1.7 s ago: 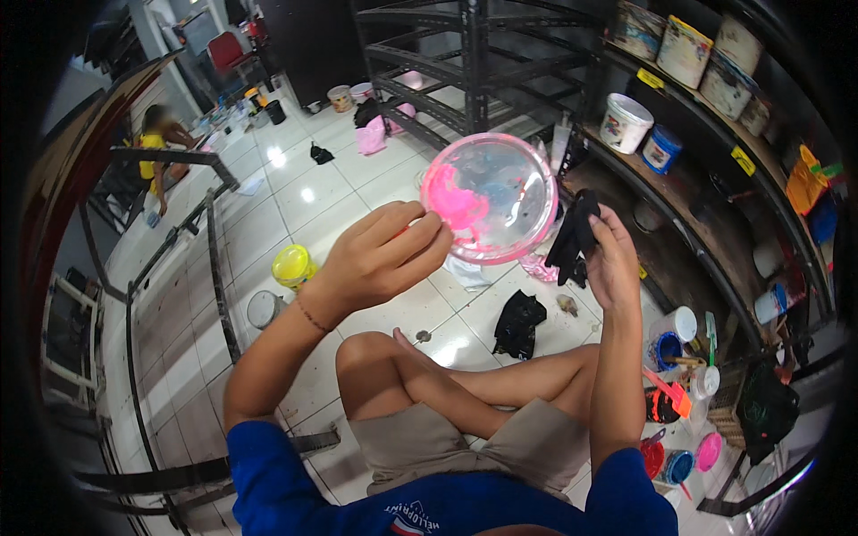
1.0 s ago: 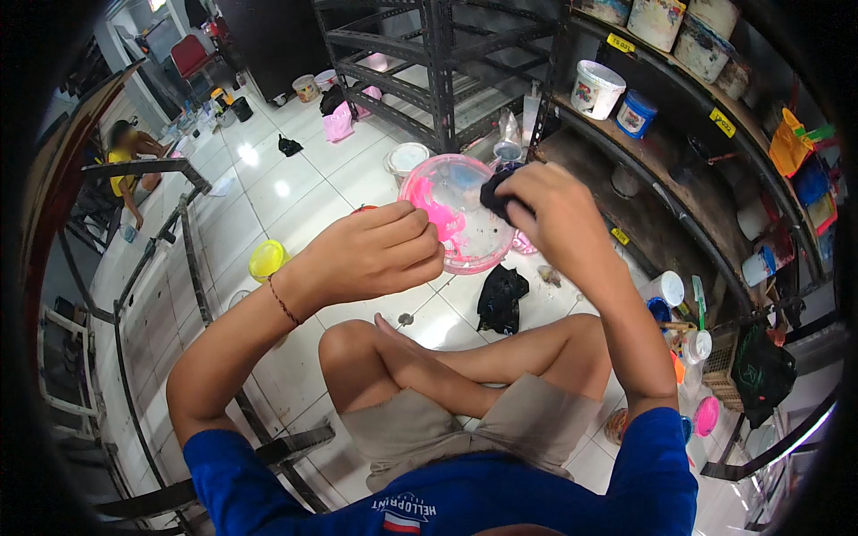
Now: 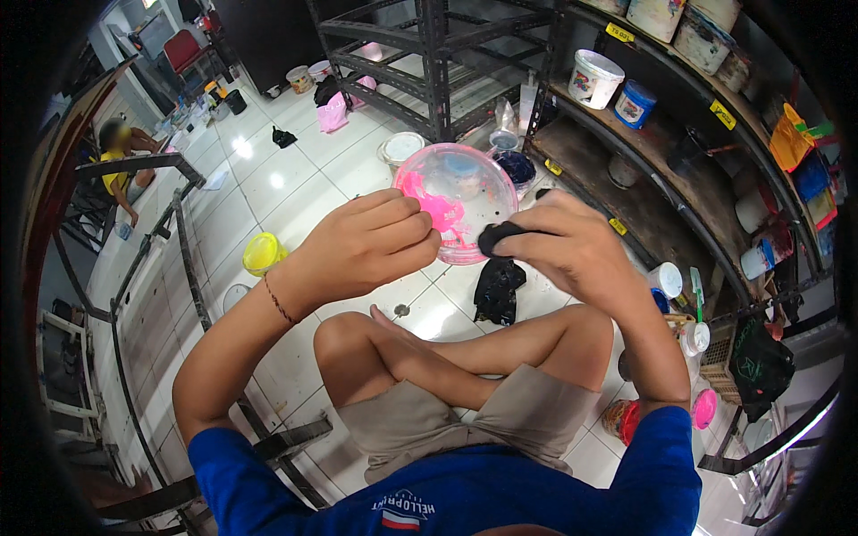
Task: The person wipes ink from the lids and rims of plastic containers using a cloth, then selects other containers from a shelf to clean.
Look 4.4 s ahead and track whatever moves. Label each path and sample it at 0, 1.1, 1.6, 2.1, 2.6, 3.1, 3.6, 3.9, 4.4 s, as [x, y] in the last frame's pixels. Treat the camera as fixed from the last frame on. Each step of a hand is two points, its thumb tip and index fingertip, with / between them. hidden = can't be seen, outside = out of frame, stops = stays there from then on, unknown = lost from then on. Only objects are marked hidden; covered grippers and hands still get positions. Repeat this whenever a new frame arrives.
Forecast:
clear round lid with pink ink: [456, 202] [498, 249] [477, 216] [482, 229] [488, 248] [481, 244] [349, 166] [352, 200] [361, 217]
black wiping cloth: [497, 237] [463, 194] [503, 237] [513, 244] [550, 248] [538, 240] [543, 238] [542, 245] [546, 253]
left hand: [415, 259]/[428, 243] [446, 280]/[461, 279] [444, 267]/[449, 255] [458, 289]/[466, 256] [417, 280]/[437, 245] [445, 277]/[450, 252] [325, 171]/[330, 173] [357, 218]/[357, 214] [366, 236]/[366, 232]
right hand: [517, 261]/[496, 251] [482, 218]/[474, 199] [512, 269]/[505, 237] [526, 269]/[512, 247] [557, 274]/[551, 254] [552, 271]/[534, 242] [552, 240]/[545, 225] [549, 244]/[545, 236] [556, 248]/[553, 241]

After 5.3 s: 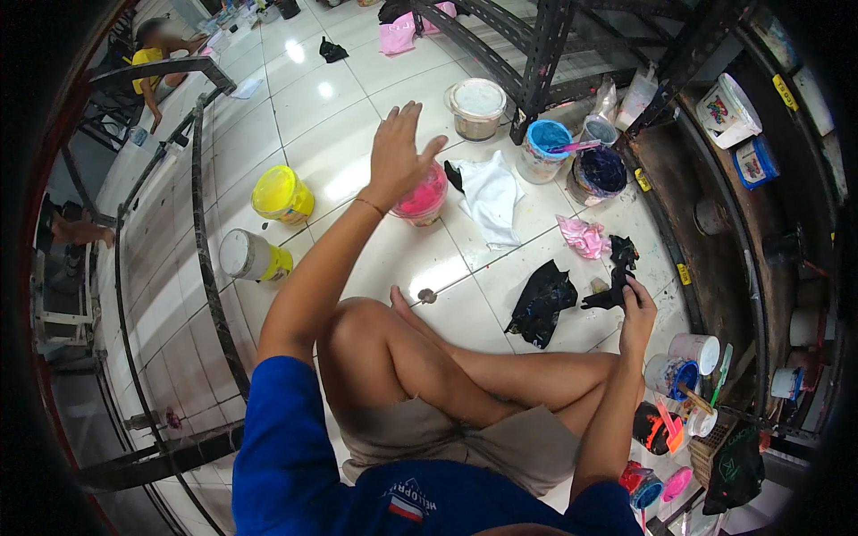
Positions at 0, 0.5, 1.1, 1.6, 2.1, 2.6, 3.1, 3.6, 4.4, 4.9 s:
clear round lid with pink ink: [418, 188] [418, 188] [421, 194] [419, 208] [419, 208] [419, 208] [419, 208] [419, 208] [419, 208] [417, 175]
black wiping cloth: [613, 288] [618, 290] [621, 291] [614, 272] [554, 305] [526, 304] [536, 286] [558, 243] [606, 251] [576, 282]
left hand: [440, 152]/[421, 122] [442, 135]/[411, 105] [455, 170]/[434, 140] [319, 139]/[413, 104] [451, 218]/[557, 157] [509, 233]/[535, 216] [428, 236]/[556, 223] [502, 367]/[541, 271] [452, 243]/[430, 197] [406, 176]/[412, 183]
right hand: [626, 287]/[625, 278] [634, 289]/[633, 279] [637, 287]/[637, 278] [635, 279]/[634, 261] [544, 323]/[573, 294] [523, 316]/[539, 293] [526, 290]/[546, 275] [566, 235]/[573, 223] [612, 239]/[612, 230] [575, 281]/[575, 276]

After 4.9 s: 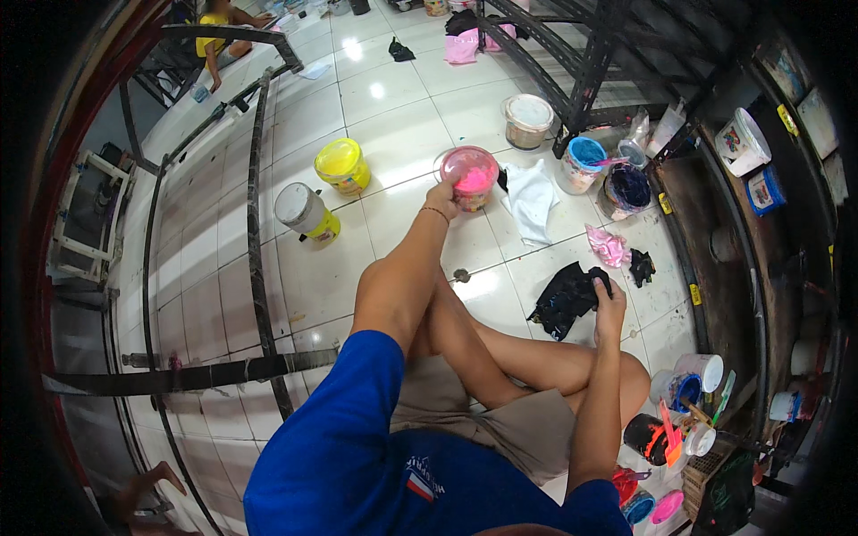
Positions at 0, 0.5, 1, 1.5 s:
clear round lid with pink ink: [469, 170] [332, 106] [331, 126] [314, 134]
plastic tub of red ink: [471, 192] [343, 129] [342, 145] [329, 153]
left hand: [459, 170]/[463, 177] [316, 113]/[318, 123] [315, 137]/[325, 159] [306, 142]/[316, 145]

